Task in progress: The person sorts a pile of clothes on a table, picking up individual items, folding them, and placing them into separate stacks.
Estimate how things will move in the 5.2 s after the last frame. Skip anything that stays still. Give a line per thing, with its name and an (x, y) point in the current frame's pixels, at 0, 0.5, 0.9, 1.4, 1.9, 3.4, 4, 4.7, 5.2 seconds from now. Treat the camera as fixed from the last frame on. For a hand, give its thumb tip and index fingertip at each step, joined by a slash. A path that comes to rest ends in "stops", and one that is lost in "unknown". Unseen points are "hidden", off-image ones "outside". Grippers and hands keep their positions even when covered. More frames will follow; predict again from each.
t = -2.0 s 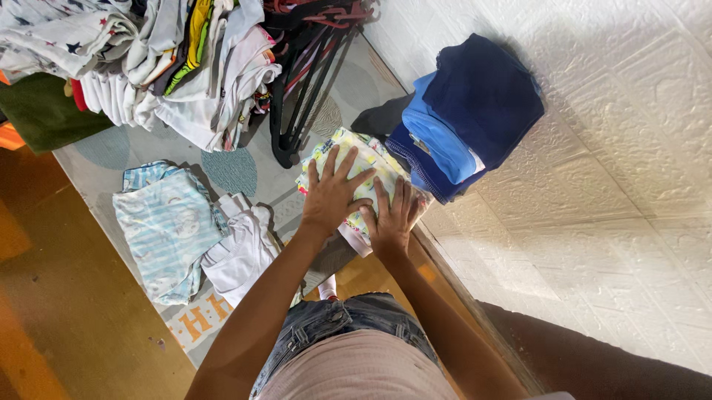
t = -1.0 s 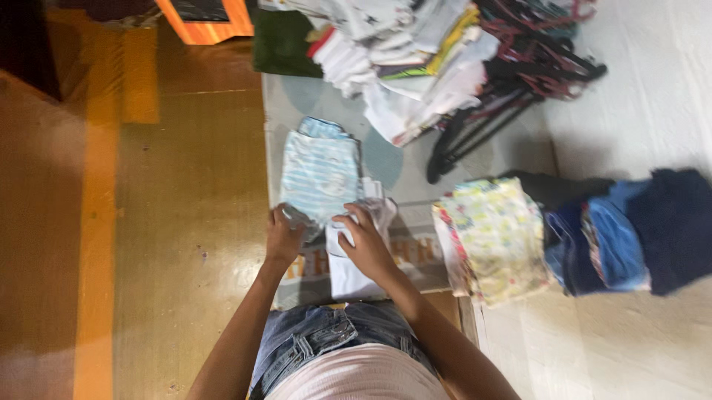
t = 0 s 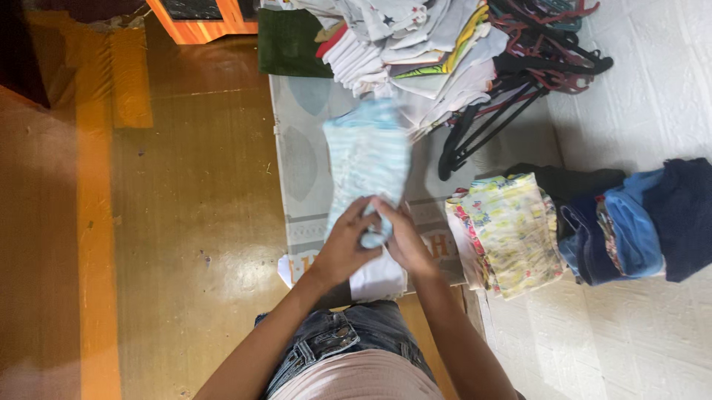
light blue striped garment: (367, 167) (438, 238) (526, 253) (510, 227) (512, 226) (519, 232) stops
folded white tank tops: (378, 272) (378, 272) (378, 272) (378, 272) (384, 237) (415, 239) stops
left hand: (381, 246)/(376, 227) (413, 226)/(382, 202) (527, 262)/(510, 246) (512, 254)/(488, 239) (412, 242)/(386, 215) (377, 262)/(366, 240) (206, 252)/(209, 238) (211, 130)/(217, 121) (265, 14)/(276, 3)
right hand: (385, 199)/(375, 194) (464, 254)/(455, 223) (556, 260)/(552, 232) (544, 249)/(565, 222) (515, 233)/(538, 211) (414, 248)/(439, 227) (240, 232)/(249, 214) (254, 98)/(252, 91) (313, 30)/(311, 28)

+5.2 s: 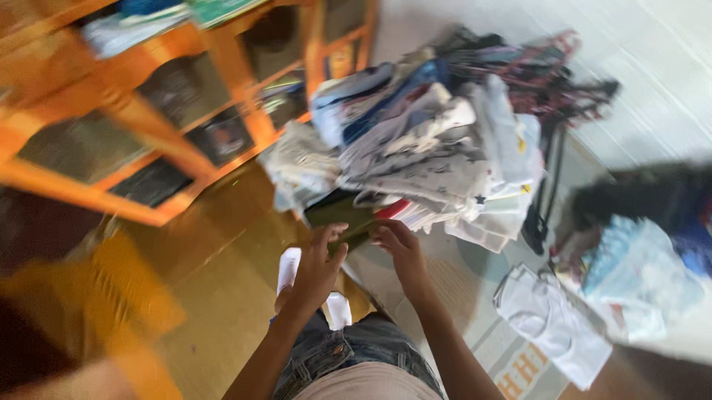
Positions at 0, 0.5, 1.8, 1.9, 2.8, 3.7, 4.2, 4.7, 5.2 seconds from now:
white star-print garment: (428, 178) (439, 179) (436, 191) (436, 191) (450, 283) (591, 318) (691, 287) (663, 275) (667, 277)
left hand: (344, 249)/(343, 229) (359, 189)/(374, 145) (378, 221)/(395, 209) (383, 214)/(409, 183) (443, 295)/(433, 279) (607, 312)/(610, 313) (667, 273)/(662, 266) (624, 278)/(623, 269) (571, 276)/(580, 266)
right hand: (385, 230)/(376, 224) (395, 205)/(404, 206) (419, 210)/(429, 213) (419, 214)/(428, 218) (469, 301)/(470, 284) (627, 395)/(604, 360) outside (643, 290)/(666, 281) (585, 301)/(603, 296)

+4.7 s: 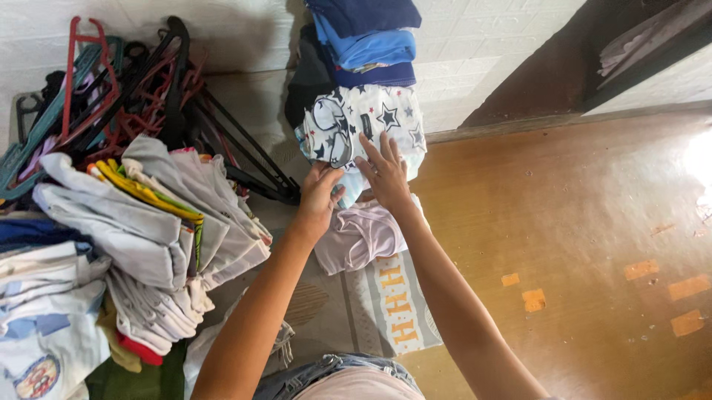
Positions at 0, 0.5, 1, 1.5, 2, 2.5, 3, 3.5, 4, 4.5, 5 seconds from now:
pale grey garment: (234, 339) (234, 339) (236, 340) (220, 363) (217, 379) (298, 303) (385, 220) (370, 121) stops
left hand: (338, 172)/(336, 160) (298, 229)/(300, 208) (209, 378)/(206, 358) outside/(190, 369) (230, 392)/(241, 362) (276, 326)/(293, 299) (353, 236)/(337, 207) (344, 133)/(305, 104) (362, 152)/(366, 119) (362, 155)/(360, 125) (293, 305)/(278, 279)
right hand: (356, 162)/(362, 137) (333, 225)/(338, 204) (270, 327)/(279, 294) (247, 346)/(251, 341) (227, 379)/(227, 348) (344, 308)/(333, 299) (419, 214)/(417, 199) (413, 125)/(426, 107) (365, 141)/(368, 113) (370, 139)/(371, 116) (311, 267)/(308, 256)

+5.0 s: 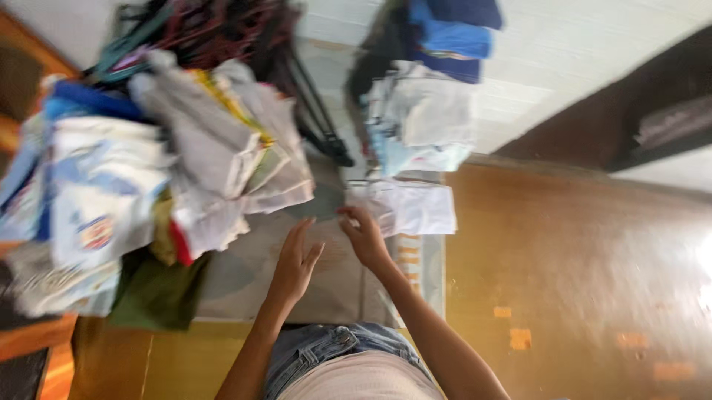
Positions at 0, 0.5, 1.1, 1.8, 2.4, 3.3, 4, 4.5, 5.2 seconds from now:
white shirt with blue collar and round logo: (102, 189) (102, 189) (119, 187) (180, 196) (242, 280) (406, 279) (410, 278) (403, 276) (392, 264)
left hand: (322, 244)/(312, 220) (153, 298)/(146, 280) (100, 260)/(82, 252) (106, 261)/(123, 251) (153, 248)/(241, 253) (386, 268)/(371, 258) (377, 266)/(361, 234) (373, 293)/(378, 260) (87, 275)/(94, 261)
right hand: (342, 220)/(340, 211) (216, 271)/(216, 266) (97, 257)/(122, 216) (178, 235)/(186, 218) (296, 282)/(264, 273) (432, 306)/(405, 284) (410, 296)/(410, 268) (405, 291)/(411, 261) (221, 266)/(209, 252)

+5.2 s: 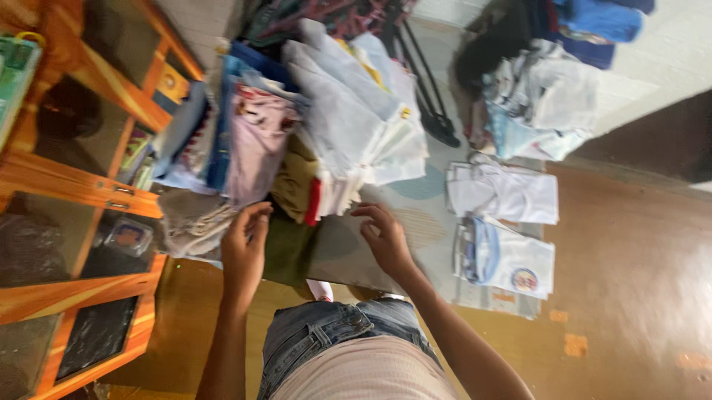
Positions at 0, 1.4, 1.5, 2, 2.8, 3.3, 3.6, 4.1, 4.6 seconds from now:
pale pink garment: (258, 142) (289, 165) (295, 166) (296, 186) (484, 270) (512, 261) (515, 259) (518, 263) (512, 261)
left hand: (264, 218)/(267, 207) (204, 139)/(196, 123) (196, 143)/(185, 126) (195, 207)/(211, 223) (445, 264)/(439, 221) (484, 279)/(479, 250) (496, 285)/(499, 241) (471, 274)/(470, 247) (282, 254)/(256, 234)
right hand: (364, 226)/(353, 212) (267, 176)/(284, 153) (272, 185)/(285, 171) (317, 181)/(318, 179) (515, 272)/(510, 252) (532, 261)/(554, 240) (515, 265)/(531, 241) (518, 256)/(533, 243) (350, 243)/(345, 234)

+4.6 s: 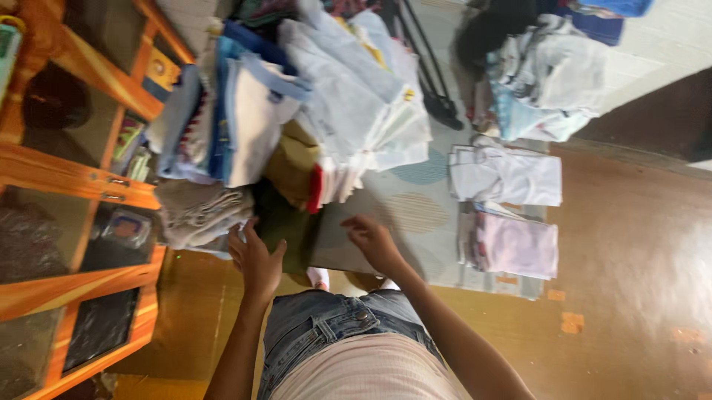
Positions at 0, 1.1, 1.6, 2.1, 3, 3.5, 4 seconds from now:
olive green and navy folded clothes: (287, 231) (293, 214) (307, 234) (379, 251) (519, 243) (509, 244) (597, 255)
mint green folded garment: hidden (270, 229) (277, 254) (324, 269) (447, 235) (485, 228) (550, 241)
left hand: (281, 246)/(254, 225) (267, 232)/(245, 211) (277, 241)/(281, 227) (329, 251)/(334, 232) (453, 234)/(437, 207) (494, 248)/(459, 207) (572, 263)/(547, 240)
right hand: (350, 233)/(345, 224) (312, 246)/(308, 217) (324, 247)/(324, 237) (404, 251)/(398, 243) (560, 258)/(556, 243) (548, 264)/(562, 247) (553, 271)/(543, 242)

